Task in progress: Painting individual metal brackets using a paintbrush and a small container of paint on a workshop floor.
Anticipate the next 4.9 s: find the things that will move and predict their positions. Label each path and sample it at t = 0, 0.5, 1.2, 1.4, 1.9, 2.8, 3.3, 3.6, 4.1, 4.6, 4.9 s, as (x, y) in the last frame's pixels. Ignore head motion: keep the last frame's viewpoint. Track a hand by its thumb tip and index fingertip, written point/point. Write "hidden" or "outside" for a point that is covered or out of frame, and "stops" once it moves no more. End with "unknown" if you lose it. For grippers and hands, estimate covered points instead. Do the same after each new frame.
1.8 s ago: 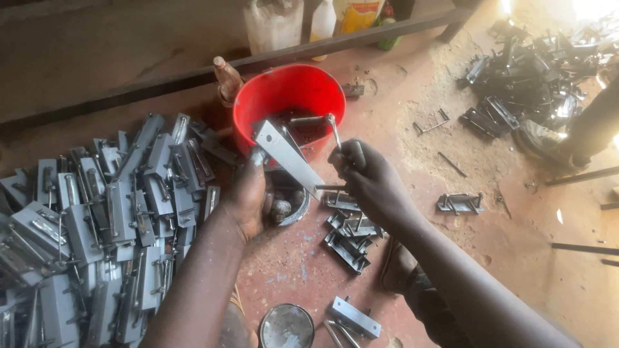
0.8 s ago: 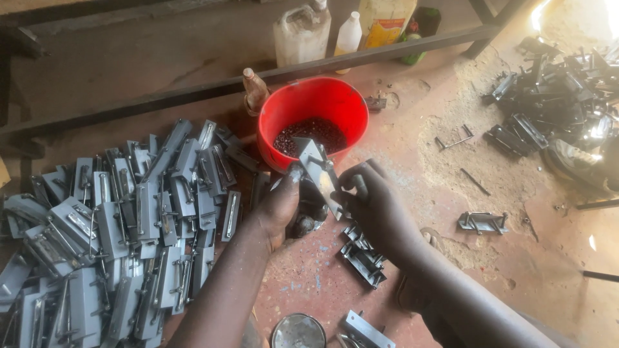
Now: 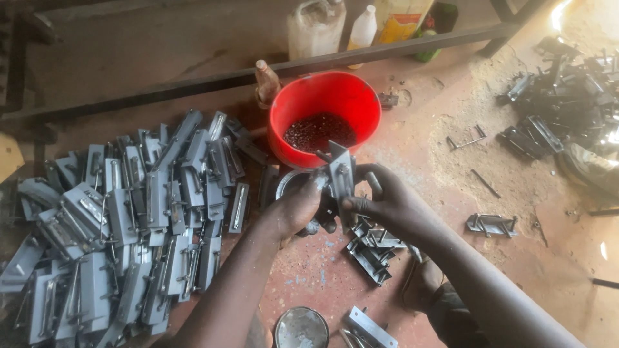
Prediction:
grey painted metal bracket: (341, 184) (339, 226) (216, 251) (143, 266) stops
paintbrush: (375, 189) (382, 249) (256, 280) (214, 288) (298, 279) (412, 266) (426, 265) (443, 263) (411, 226) (390, 249) (389, 240)
unpainted metal bracket: (384, 237) (384, 237) (384, 237) (384, 237) (380, 238) (373, 240) (407, 204) (407, 205) (365, 188) (351, 183) (351, 156)
left hand: (344, 161)/(350, 191) (292, 183)/(290, 190) (337, 169)/(342, 158) (335, 179)/(333, 169) (312, 174)/(309, 168) (350, 196)/(329, 195) (360, 196)/(352, 187) (406, 159)/(406, 182) (367, 169)/(358, 181) (353, 161)/(348, 176) (352, 151)/(328, 157)
right hand: (330, 209)/(346, 174) (327, 219)/(336, 211) (207, 250)/(213, 256) (152, 262)/(177, 271) (314, 274)/(316, 276) (374, 234)/(382, 232) (397, 202)/(406, 209) (407, 189)/(406, 196) (366, 180)/(380, 185) (347, 201)/(355, 194) (359, 182)/(358, 184)

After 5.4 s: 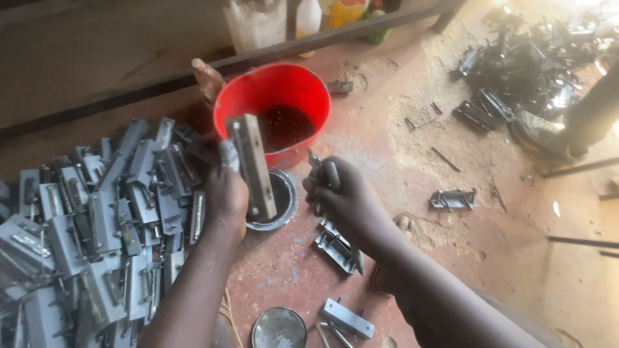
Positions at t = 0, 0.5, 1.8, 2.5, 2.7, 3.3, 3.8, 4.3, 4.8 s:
paintbrush: (343, 227) (321, 183) (351, 208) (345, 197) (319, 171) (286, 179) (267, 183) (275, 181) (300, 158)
unpainted metal bracket: (251, 166) (297, 187) (278, 202) (266, 160) (196, 170) (144, 163) (113, 147) (117, 159) (173, 151)
dark bent metal rod: (315, 179) hidden (295, 240) stops
left hand: (230, 150)/(234, 148) (298, 179)/(292, 182) (287, 180)/(294, 176) (253, 159)/(253, 158) (196, 163)/(198, 159) (166, 159)/(174, 150) (138, 156)/(141, 142) (156, 160)/(154, 152) (176, 169)/(182, 161)
right hand: (310, 191)/(311, 187) (288, 206)/(297, 185) (315, 161)/(319, 165) (333, 130)/(326, 153) (321, 147)/(318, 172) (261, 207)/(257, 206) (262, 189)/(262, 179) (287, 158)/(289, 169) (330, 138)/(317, 156)

